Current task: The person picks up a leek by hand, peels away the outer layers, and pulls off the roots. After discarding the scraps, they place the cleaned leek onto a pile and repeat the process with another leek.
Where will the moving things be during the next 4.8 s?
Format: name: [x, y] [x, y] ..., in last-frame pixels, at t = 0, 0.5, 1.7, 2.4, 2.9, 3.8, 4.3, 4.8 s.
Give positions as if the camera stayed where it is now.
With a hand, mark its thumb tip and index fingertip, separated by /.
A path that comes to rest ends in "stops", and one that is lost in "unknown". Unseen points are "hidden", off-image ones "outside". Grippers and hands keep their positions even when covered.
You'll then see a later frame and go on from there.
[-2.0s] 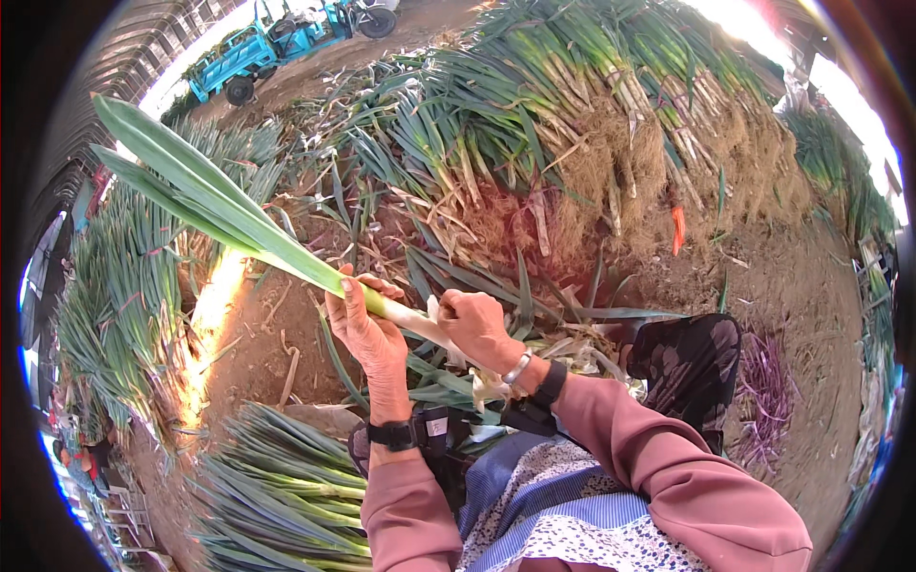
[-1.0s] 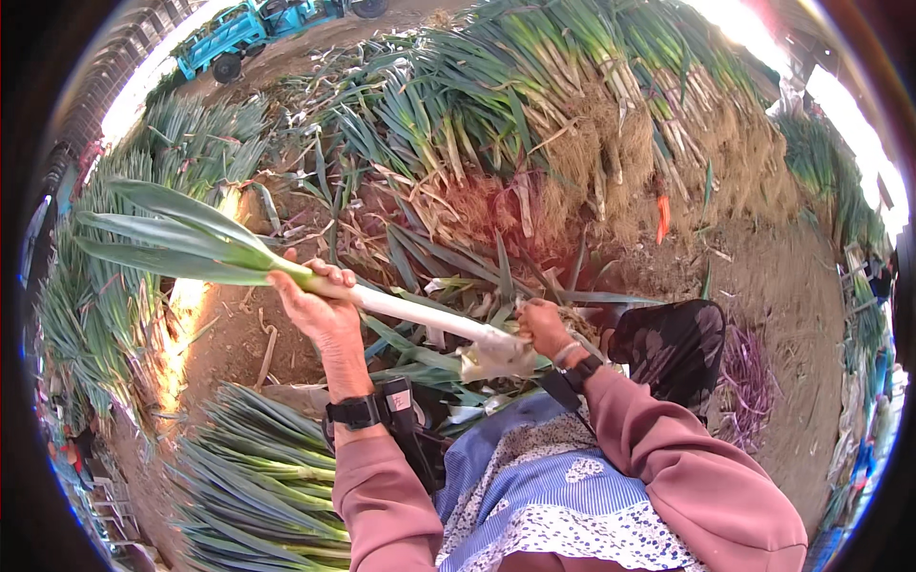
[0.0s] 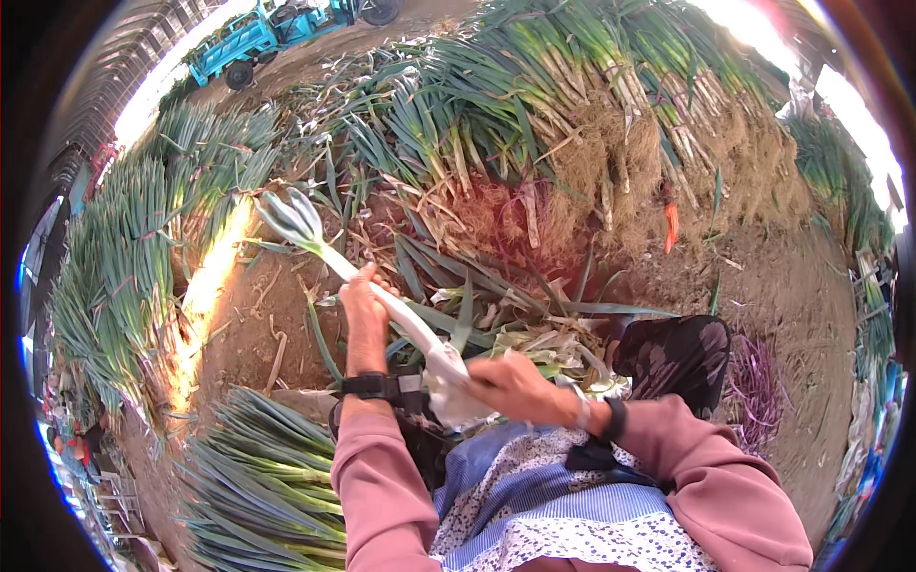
leek with long white stalk: [341, 265] [321, 270] [290, 257] [279, 275] [285, 288] [204, 566] outside hidden
left hand: [370, 262]/[369, 271] [336, 252]/[338, 257] [321, 242]/[330, 239] [289, 258]/[305, 260] [307, 263]/[312, 277] [244, 554]/[243, 561] [261, 563]/[252, 562] [363, 281]/[371, 276]
right hand: [467, 380]/[479, 382] [602, 400]/[616, 396] [444, 274]/[444, 277] [483, 351]/[473, 292] [461, 346]/[469, 343] [509, 344]/[500, 333] [481, 290]/[474, 271] [525, 238]/[531, 238]

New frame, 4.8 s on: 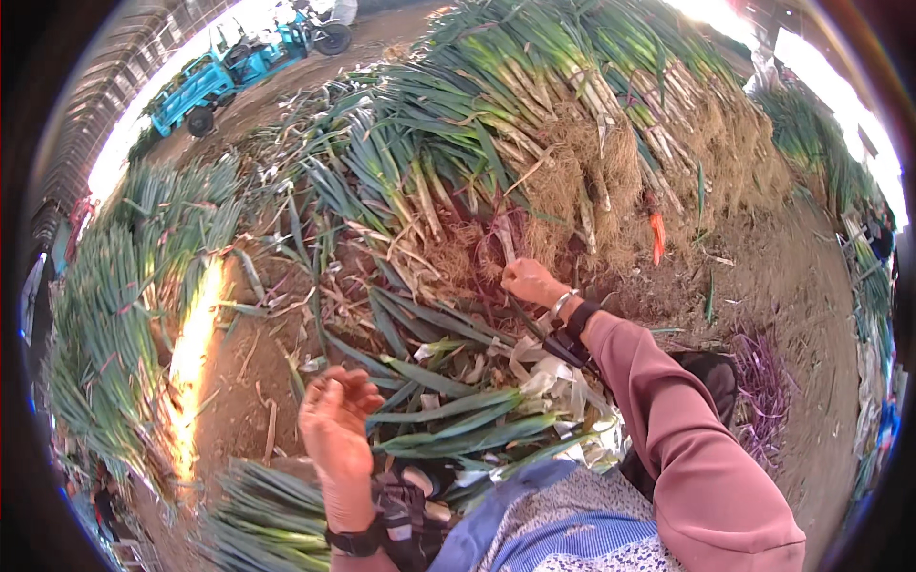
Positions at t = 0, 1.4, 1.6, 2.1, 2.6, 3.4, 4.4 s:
thick leek with green leaves: hidden [440, 250] [444, 258] [442, 258] [406, 261] [296, 368] [287, 358]
left hand: [330, 385]/[337, 377] [385, 390]/[394, 388] [384, 394]/[393, 391] [383, 422]/[393, 416] [376, 409]/[385, 404] [296, 390]/[293, 377] [290, 379]/[293, 372]
right hand: [503, 285]/[509, 283] [456, 301]/[468, 291] [460, 318]/[469, 317] [445, 326]/[464, 313] [430, 335]/[435, 342] [445, 418]/[452, 390] [447, 431]/[459, 429]

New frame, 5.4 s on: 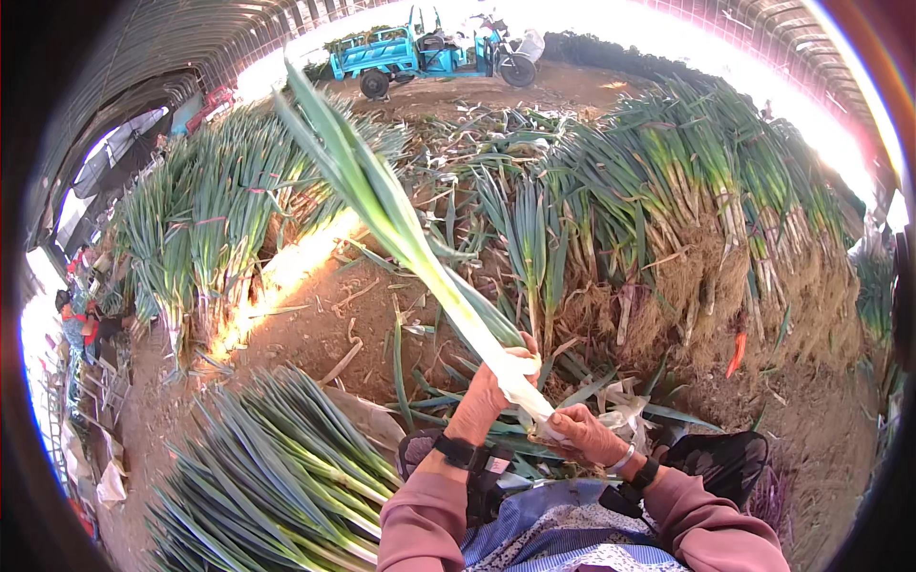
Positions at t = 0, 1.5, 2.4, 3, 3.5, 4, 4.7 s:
thick leek with green leaves: [441, 286] [447, 271] [453, 292] [433, 280] [416, 293] [431, 311] [414, 310]
left hand: [519, 348]/[522, 343] [445, 316]/[487, 333] [449, 306]/[482, 314] [426, 297]/[462, 304] [405, 302]/[451, 306] [421, 294]/[459, 306] [389, 289]/[428, 295]
right hand: [554, 417]/[542, 437] [564, 370]/[569, 366] [500, 373]/[508, 358] [544, 419]/[555, 413] [513, 387]/[519, 386] [532, 419]/[539, 409] [583, 451]/[572, 434]

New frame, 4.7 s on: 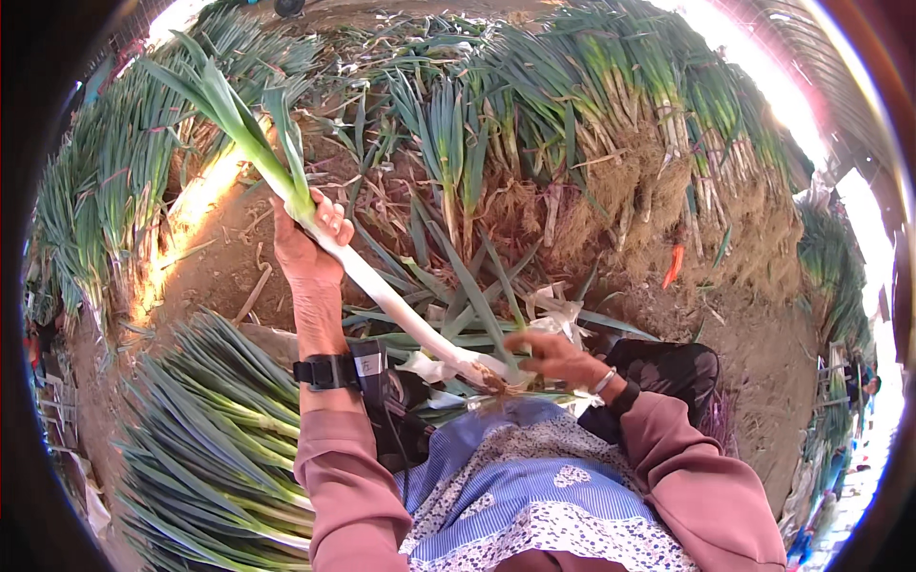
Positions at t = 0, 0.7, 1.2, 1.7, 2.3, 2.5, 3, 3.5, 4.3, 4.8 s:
thick leek with green leaves: [308, 217] [359, 208] [332, 227] [297, 207] [316, 237] [319, 231] [291, 243] [273, 241] [232, 570] hidden
white strip of leek skin: hidden hidden hidden hidden hidden [445, 226] [645, 253] [364, 320] stops
left hand: [274, 196]/[318, 196] [337, 196]/[374, 196] [290, 200]/[314, 206] [338, 198]/[345, 198] [349, 215]/[358, 220] [349, 213]/[359, 219] [271, 216]/[291, 232] [280, 220]/[299, 235] [230, 561]/[232, 569] [221, 334]/[221, 326]
right hand: [518, 367]/[503, 347] [480, 308]/[448, 345] [602, 423]/[599, 430] [470, 255]/[474, 230] [465, 240]/[467, 231] [472, 229]/[476, 225] [634, 260]/[632, 252] [512, 276]/[520, 278] [549, 283]/[562, 285] [489, 303]/[496, 296]

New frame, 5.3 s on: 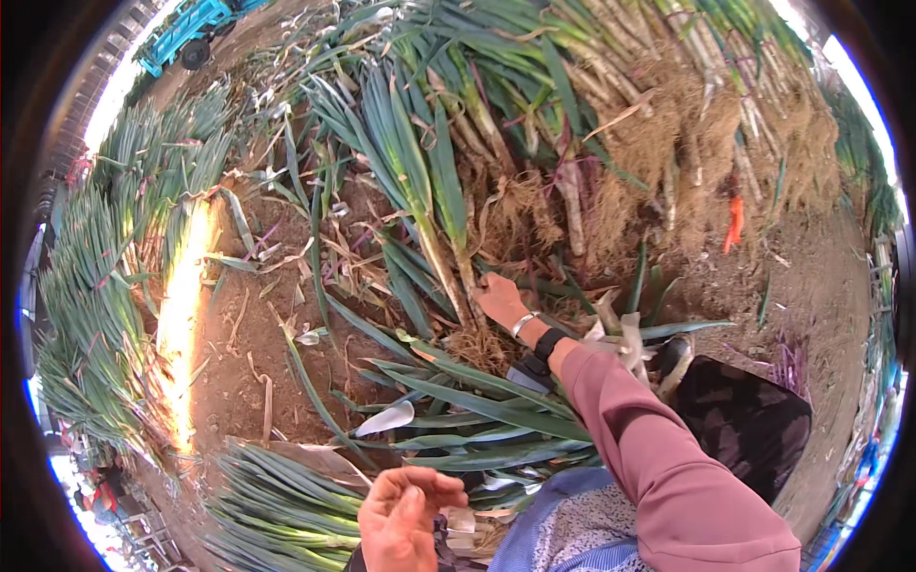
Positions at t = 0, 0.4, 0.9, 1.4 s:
leek with broad leaves and muddy stalk: [458, 240] [462, 208] hidden outside
left hand: [418, 489]/[433, 476] [420, 494]/[435, 480] [406, 427]/[422, 418] [372, 451]/[369, 424]
right hand: [475, 293]/[486, 289] [494, 280]/[493, 280] [523, 480]/[528, 468] [514, 457]/[518, 421]

